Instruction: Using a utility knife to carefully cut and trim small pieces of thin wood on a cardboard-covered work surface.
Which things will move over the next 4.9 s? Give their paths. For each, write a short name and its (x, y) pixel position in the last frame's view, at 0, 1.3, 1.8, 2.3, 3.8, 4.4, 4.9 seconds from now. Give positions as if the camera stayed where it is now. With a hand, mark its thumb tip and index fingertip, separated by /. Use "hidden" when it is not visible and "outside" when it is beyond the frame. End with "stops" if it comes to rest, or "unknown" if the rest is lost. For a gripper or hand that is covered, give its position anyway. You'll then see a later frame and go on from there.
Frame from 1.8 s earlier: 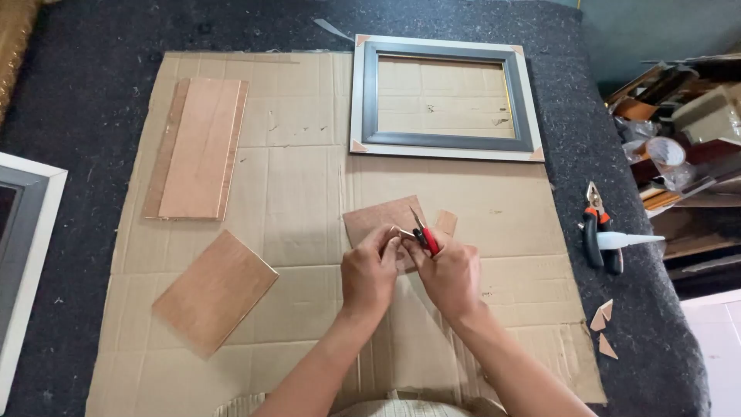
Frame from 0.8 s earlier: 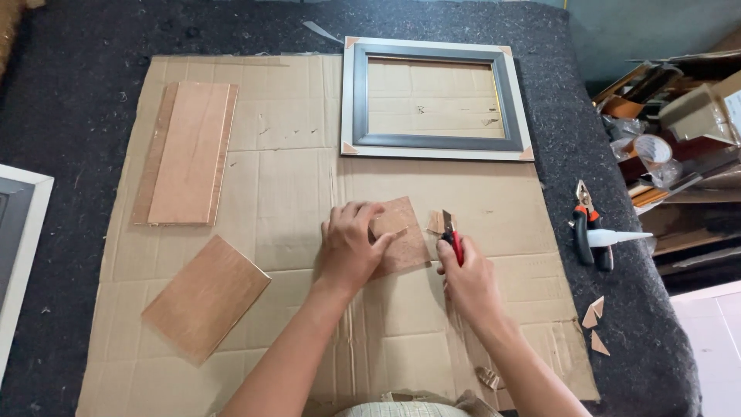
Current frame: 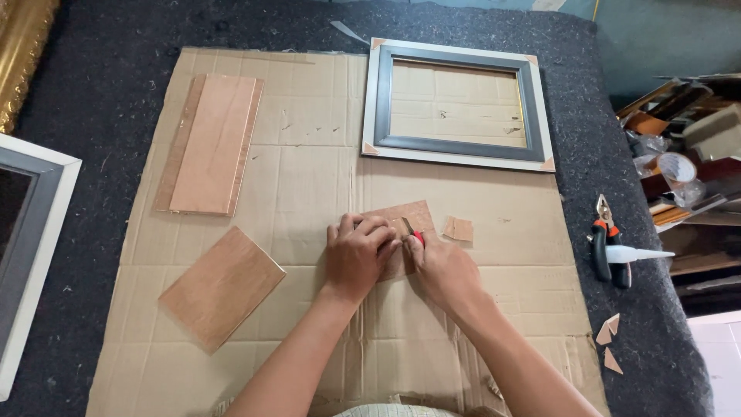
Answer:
red utility knife: (416, 235) (420, 260) (449, 273) (455, 239) (579, 271) (450, 246) (422, 236)
small trimmed wood piece: (390, 227) (401, 231) (395, 226) (404, 244) (423, 244) (411, 234) (406, 228)
small rectangular wood piece: (402, 225) (414, 225) (403, 217) (421, 244) (525, 258) stops
left hand: (396, 242)/(391, 237) (397, 242)/(390, 240) (397, 239)/(392, 211) (416, 259)/(416, 246) (416, 247)/(412, 229) (401, 244)/(404, 235) (404, 236)/(403, 235)
right hand: (413, 241)/(421, 245) (404, 257)/(419, 271) (428, 278)/(438, 288) (426, 250)/(430, 246) (545, 256)/(546, 270) (444, 253)/(439, 261) (421, 239)/(429, 253)

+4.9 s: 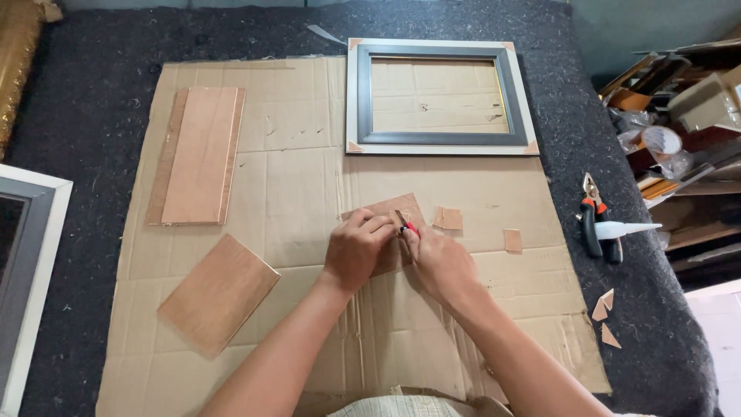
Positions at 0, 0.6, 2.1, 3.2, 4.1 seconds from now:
red utility knife: (410, 228) (404, 225) (423, 253) (432, 253) (402, 223)
right hand: (408, 231)/(419, 245) (405, 232)/(415, 235) (420, 258)/(432, 272) (431, 258)/(438, 274) (398, 229)/(411, 238)

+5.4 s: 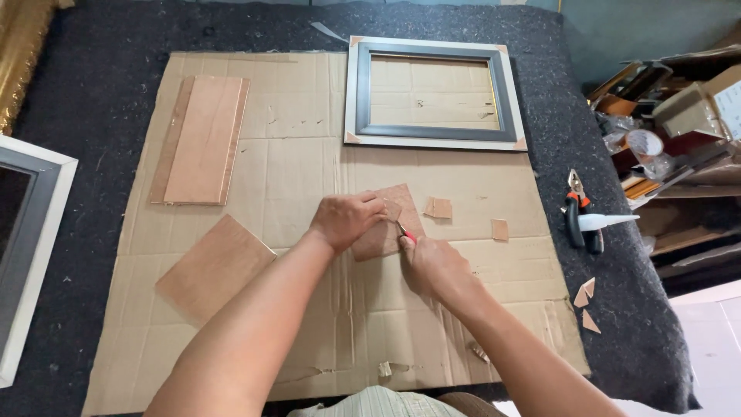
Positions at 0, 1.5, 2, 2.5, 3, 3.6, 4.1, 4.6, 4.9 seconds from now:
red utility knife: (409, 235) (411, 199) (440, 203) (466, 214) (407, 232) (418, 219) (427, 216) (413, 231) (413, 246)
triangular wood offcut: hidden (396, 213) (426, 218) (451, 226) stops
left hand: (385, 216)/(376, 213) (386, 215)/(384, 210) (391, 214)/(389, 207) (393, 214)/(392, 210) (387, 219)/(382, 223) (377, 211)/(376, 202) (395, 218)/(392, 235) (376, 221)/(383, 233) (373, 215)/(381, 233)
right hand: (406, 238)/(417, 260) (397, 214)/(398, 211) (411, 221)/(419, 219) (445, 216)/(448, 236) (403, 235)/(417, 251) (423, 217)/(423, 249) (406, 219)/(409, 231) (411, 235)/(415, 240) (410, 250)/(427, 266)

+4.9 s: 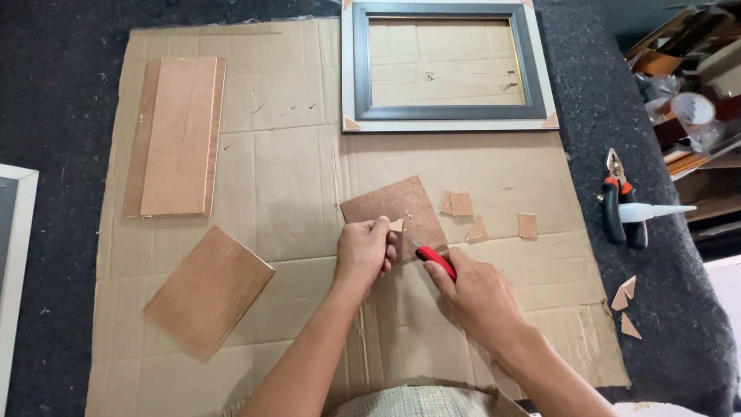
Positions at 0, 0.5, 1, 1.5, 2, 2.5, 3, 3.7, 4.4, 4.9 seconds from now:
red utility knife: (432, 257) (428, 256) (426, 255) (422, 239) (426, 252) (424, 254) (428, 251) (426, 251) (423, 240) (427, 248)
right hand: (430, 264)/(450, 278) (427, 262)/(446, 280) (426, 261)/(444, 280) (424, 246)/(441, 263) (426, 258)/(445, 274) (423, 261)/(441, 275) (429, 259)/(447, 277) (425, 257)/(445, 275) (424, 246)/(438, 264) (425, 254)/(441, 270)

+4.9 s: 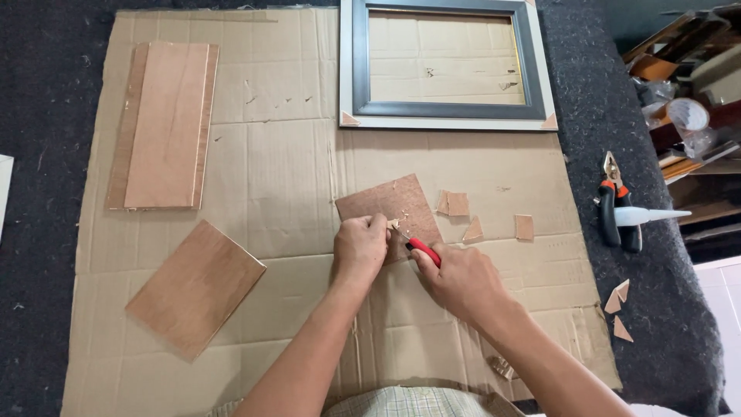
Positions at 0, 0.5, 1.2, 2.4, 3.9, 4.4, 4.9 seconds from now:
red utility knife: (423, 248) (418, 239) (448, 230) (451, 229) (421, 264) (419, 263) (414, 258)
small trimmed wood piece: (393, 224) (391, 225) (406, 257) (404, 230) (388, 230) stops
left hand: (380, 221)/(390, 239) (382, 224)/(391, 241) (400, 242)/(394, 279) (413, 234)/(414, 234) (375, 216)/(388, 239) (374, 218)/(384, 242) (373, 218)/(383, 236)
right hand: (420, 254)/(436, 270) (417, 245)/(433, 262) (416, 247)/(417, 249) (412, 238)/(414, 246) (416, 264)/(439, 290) (412, 263)/(434, 293) (409, 263)/(425, 285)

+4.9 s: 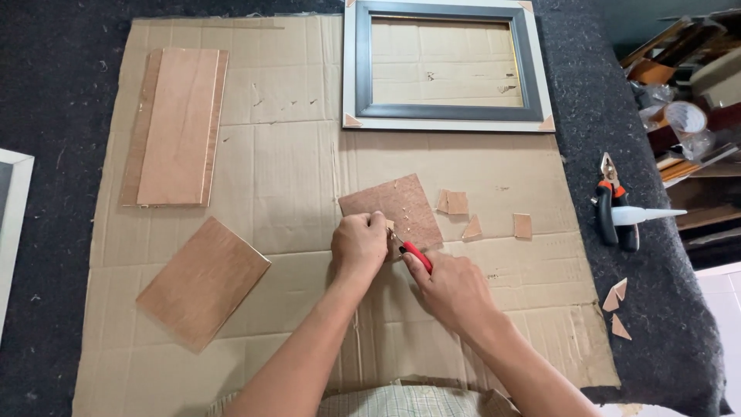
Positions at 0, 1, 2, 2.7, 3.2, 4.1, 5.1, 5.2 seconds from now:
red utility knife: (415, 254) (409, 241) (420, 258) (414, 244) (447, 251) (456, 250) (466, 256) (490, 249)
small trimmed wood piece: (389, 226) (389, 226) (391, 228) (391, 229) (395, 228) (389, 217) (280, 134) (280, 134)
left hand: (374, 216)/(385, 233) (377, 218)/(387, 234) (377, 220)/(387, 235) (375, 218)/(385, 232) (386, 218)/(395, 238) (395, 229)/(397, 237) (283, 144)/(275, 177) (278, 142)/(274, 178)
right hand: (409, 258)/(425, 280) (407, 251)/(420, 267) (415, 263)/(427, 284) (410, 252)/(428, 272) (432, 258)/(448, 282) (445, 258)/(451, 257) (452, 254)/(458, 265) (477, 252)/(470, 266)

